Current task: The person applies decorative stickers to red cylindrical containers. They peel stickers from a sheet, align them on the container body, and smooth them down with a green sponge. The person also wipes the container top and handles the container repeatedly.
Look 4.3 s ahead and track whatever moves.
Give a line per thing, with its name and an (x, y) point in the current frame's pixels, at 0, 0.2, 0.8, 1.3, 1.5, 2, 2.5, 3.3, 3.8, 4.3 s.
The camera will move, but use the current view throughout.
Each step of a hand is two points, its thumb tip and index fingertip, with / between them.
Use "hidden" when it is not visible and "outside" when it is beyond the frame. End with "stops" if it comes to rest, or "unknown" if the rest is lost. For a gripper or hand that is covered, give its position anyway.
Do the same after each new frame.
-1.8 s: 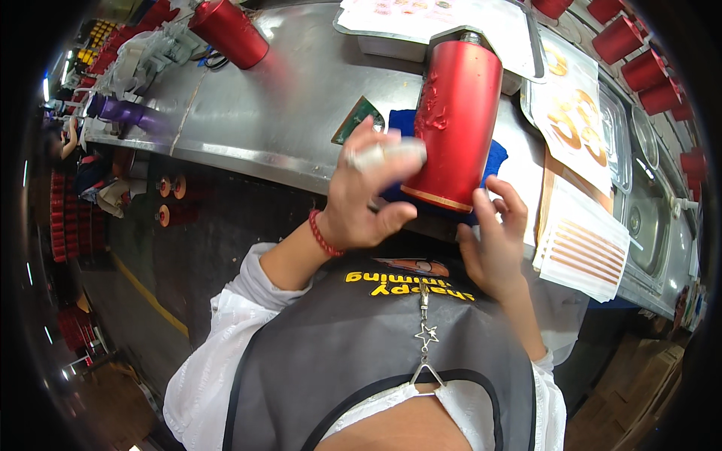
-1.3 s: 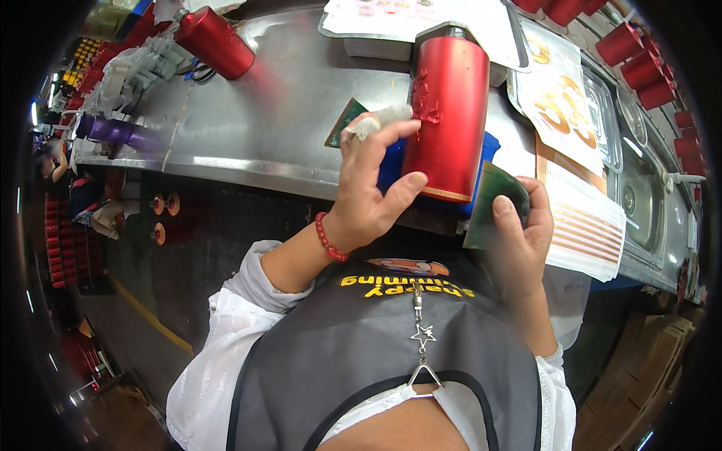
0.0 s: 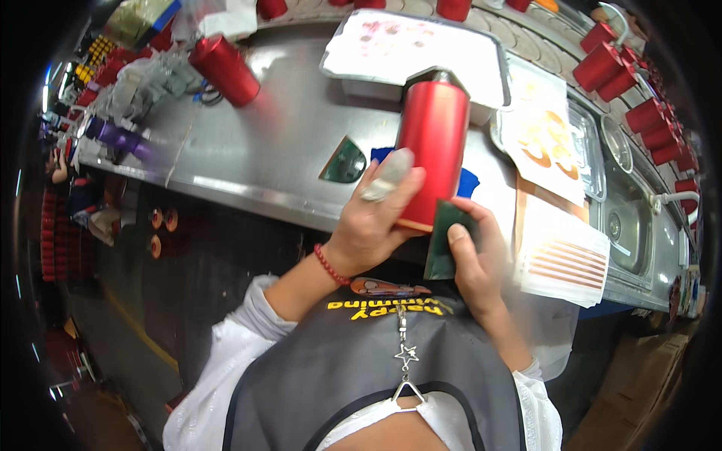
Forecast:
red bottle with gold base band: (431, 152) (433, 152) (421, 154) (426, 152) (427, 155) (437, 169) (432, 163) (428, 155) stops
dark green scraper: (448, 239) (448, 238) (451, 240) (465, 235) hidden hidden hidden hidden hidden hidden
clear label decal with gold lettering: (420, 43) (420, 43) (420, 43) (420, 43) (420, 43) (432, 49) (419, 26) (434, 164) stops
left hand: (422, 228)/(417, 166) (418, 227)/(421, 171) (403, 231)/(389, 176) (412, 226)/(393, 162) (412, 230)/(398, 167) (415, 246)/(411, 185) (409, 235)/(391, 159) (421, 234)/(402, 140) (422, 210)/(394, 136) (421, 204)/(393, 136)
right hand: (455, 229)/(454, 200) (456, 228)/(454, 201) (455, 231)/(456, 205) (475, 225)/(469, 201) (515, 109)/(492, 91) (439, 28)/(448, 30) (439, 13)/(445, 11) (485, 89)/(496, 89) (445, 97)/(458, 93) (441, 96)/(456, 93)

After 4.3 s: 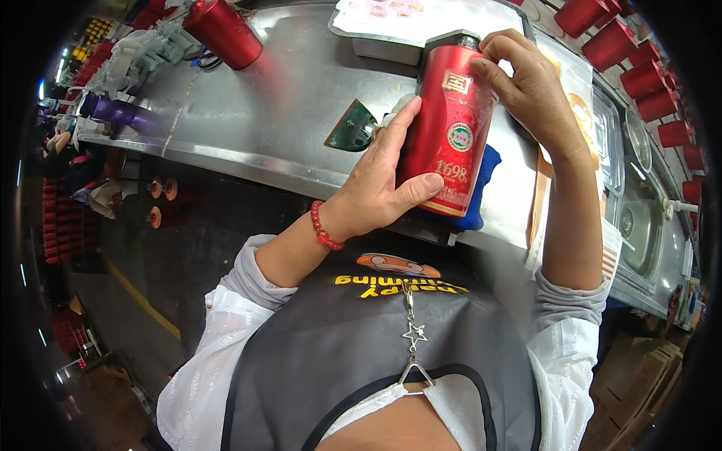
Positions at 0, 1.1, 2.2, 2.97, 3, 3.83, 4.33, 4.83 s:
fan-shaped green scraper: (352, 129) (352, 129) (352, 129) (352, 129) (352, 129) (352, 129) (367, 126) (357, 128)
left hand: (442, 184)/(413, 103) (442, 182)/(458, 118) (463, 142)/(464, 75) (442, 190)/(462, 101) (442, 191)/(461, 101) (441, 194)/(464, 101) (380, 126)/(366, 85) (359, 125)/(347, 108)
right hand: (471, 64)/(487, 64) (466, 156)/(474, 103) (469, 138)/(480, 85) (462, 186)/(486, 111) (460, 188)/(486, 111) (456, 202)/(489, 112) (479, 99)/(488, 83) (479, 131)/(490, 117)

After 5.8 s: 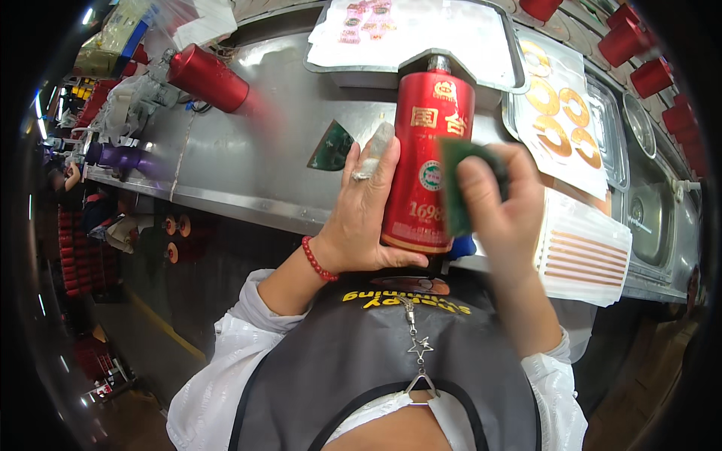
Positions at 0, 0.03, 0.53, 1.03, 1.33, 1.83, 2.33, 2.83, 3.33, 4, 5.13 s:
red bottle with gold base band: (429, 158) (428, 159) (431, 150) (435, 156) (443, 161) (425, 155) stops
dark green scraper: (465, 184) (445, 200) (425, 216) (469, 160) (477, 55) (463, 129) (442, 205) (466, 228) (467, 226) (478, 124) (454, 222)
fan-shaped green scraper: (332, 149) (332, 149) (332, 149) (332, 149) (332, 149) (332, 149) (332, 149) (332, 149) (332, 149) (402, 96) (405, 175)
left hand: (427, 268)/(394, 137) (426, 268)/(393, 138) (425, 240)/(386, 143) (427, 243)/(392, 146) (428, 245)/(397, 151) (421, 239)/(386, 154) (423, 241)/(389, 152) (404, 217)/(391, 149) (363, 207)/(365, 173) (385, 86)/(392, 80) (389, 196)/(387, 173)
right hand: (480, 141)/(488, 135) (458, 165)/(472, 154) (440, 233)/(441, 221) (468, 153)/(479, 140) (454, 99)/(460, 90) (430, 242)/(416, 227) (447, 245)/(438, 228) (467, 209)/(469, 208) (467, 209)/(468, 208) (482, 108)/(484, 94) (462, 210)/(469, 185)

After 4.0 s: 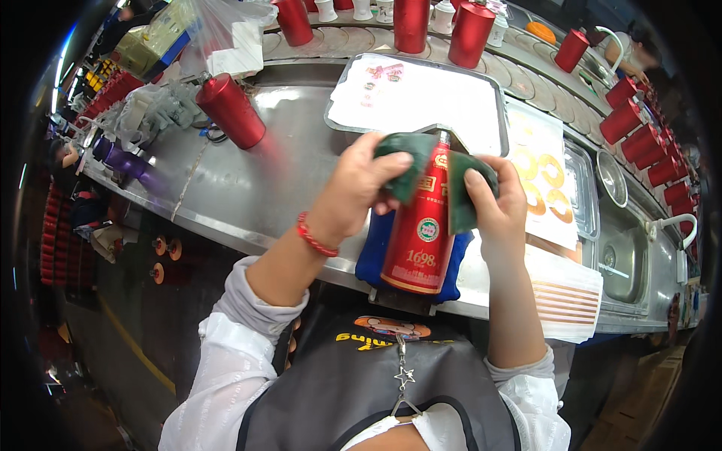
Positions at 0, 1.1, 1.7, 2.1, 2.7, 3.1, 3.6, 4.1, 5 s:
red bottle with gold base band: (424, 220) (424, 220) (424, 220) (424, 220) (323, 244) (171, 323) (154, 295) (144, 292) (144, 292)
dark green scraper: (466, 189) (442, 270) (465, 224) (489, 150) hidden hidden hidden hidden hidden
fan-shaped green scraper: (404, 161) (392, 244) (382, 206) (378, 198) (371, 182) (366, 173) stops
clear label decal with gold lettering: (428, 227) (428, 227) (428, 227) (428, 227) (324, 268) (178, 317) hidden hidden hidden
left hand: (396, 153)/(400, 147) (391, 245)/(389, 227) (377, 198)/(383, 188) (390, 174)/(382, 158) (276, 166)/(292, 165) (141, 320)/(142, 323) (143, 290)/(143, 298) (146, 262)/(143, 262) (241, 236)/(180, 150)
right hand: (471, 176)/(473, 164) (449, 259)/(456, 240) (470, 210)/(477, 192) (488, 148)/(488, 128) outside (510, 28)/(518, 27) (494, 73)/(508, 73) (501, 94)/(513, 92) (451, 45)/(435, 2)

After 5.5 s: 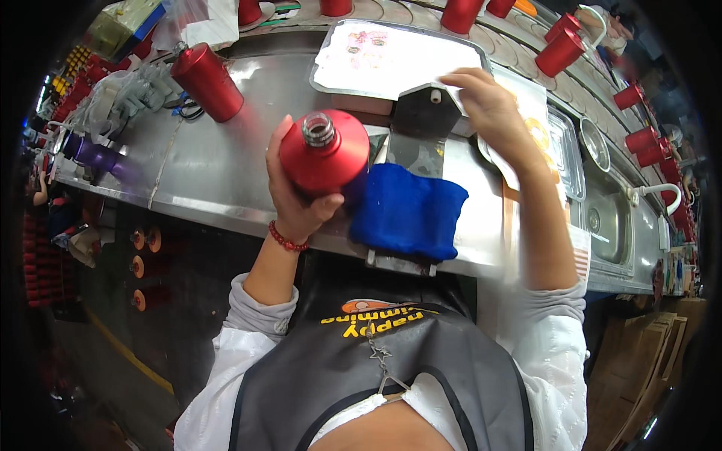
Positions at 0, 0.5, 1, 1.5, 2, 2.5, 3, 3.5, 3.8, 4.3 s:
plain red bottle: (325, 156) (289, 211) (263, 214) (271, 198) (314, 184) (348, 157) (358, 153) (351, 142) (332, 119) (332, 119)
gold ring decal: (511, 139) (511, 139) (539, 131) (539, 120) (543, 116) (538, 112) (298, 120) (288, 123) (316, 155) (306, 151)
left hand: (346, 204)/(276, 120) (315, 231)/(277, 139) (296, 224)/(260, 145) (309, 219)/(270, 136) (335, 218)/(293, 130) (349, 200)/(312, 100) (330, 176)/(322, 115) (301, 157)/(308, 95) (303, 155)/(296, 145) (275, 150)/(273, 138)
right hand: (459, 96)/(445, 84) (538, 116)/(521, 105) (537, 136)/(546, 135) (538, 124)/(548, 124) (544, 118)/(555, 124) (552, 96)/(551, 104) (416, 79)/(410, 99) (361, 130)/(370, 130) (346, 168)/(350, 155) (331, 167)/(331, 155)

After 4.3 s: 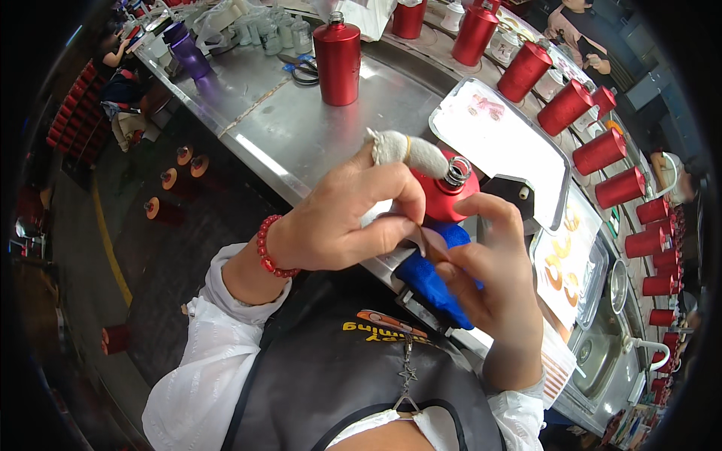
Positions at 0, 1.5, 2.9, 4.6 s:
plain red bottle: (442, 192) (442, 192) (421, 149) (417, 135)
gold ring decal: (431, 242) (440, 136) (421, 119) (412, 103)
left hand: (406, 226)/(413, 216) (447, 95)/(449, 90) (400, 112)/(417, 97) (397, 103)/(408, 89)
right hand: (442, 268)/(451, 261) (466, 153)/(465, 163) (442, 129)/(442, 125) (430, 115)/(432, 107)

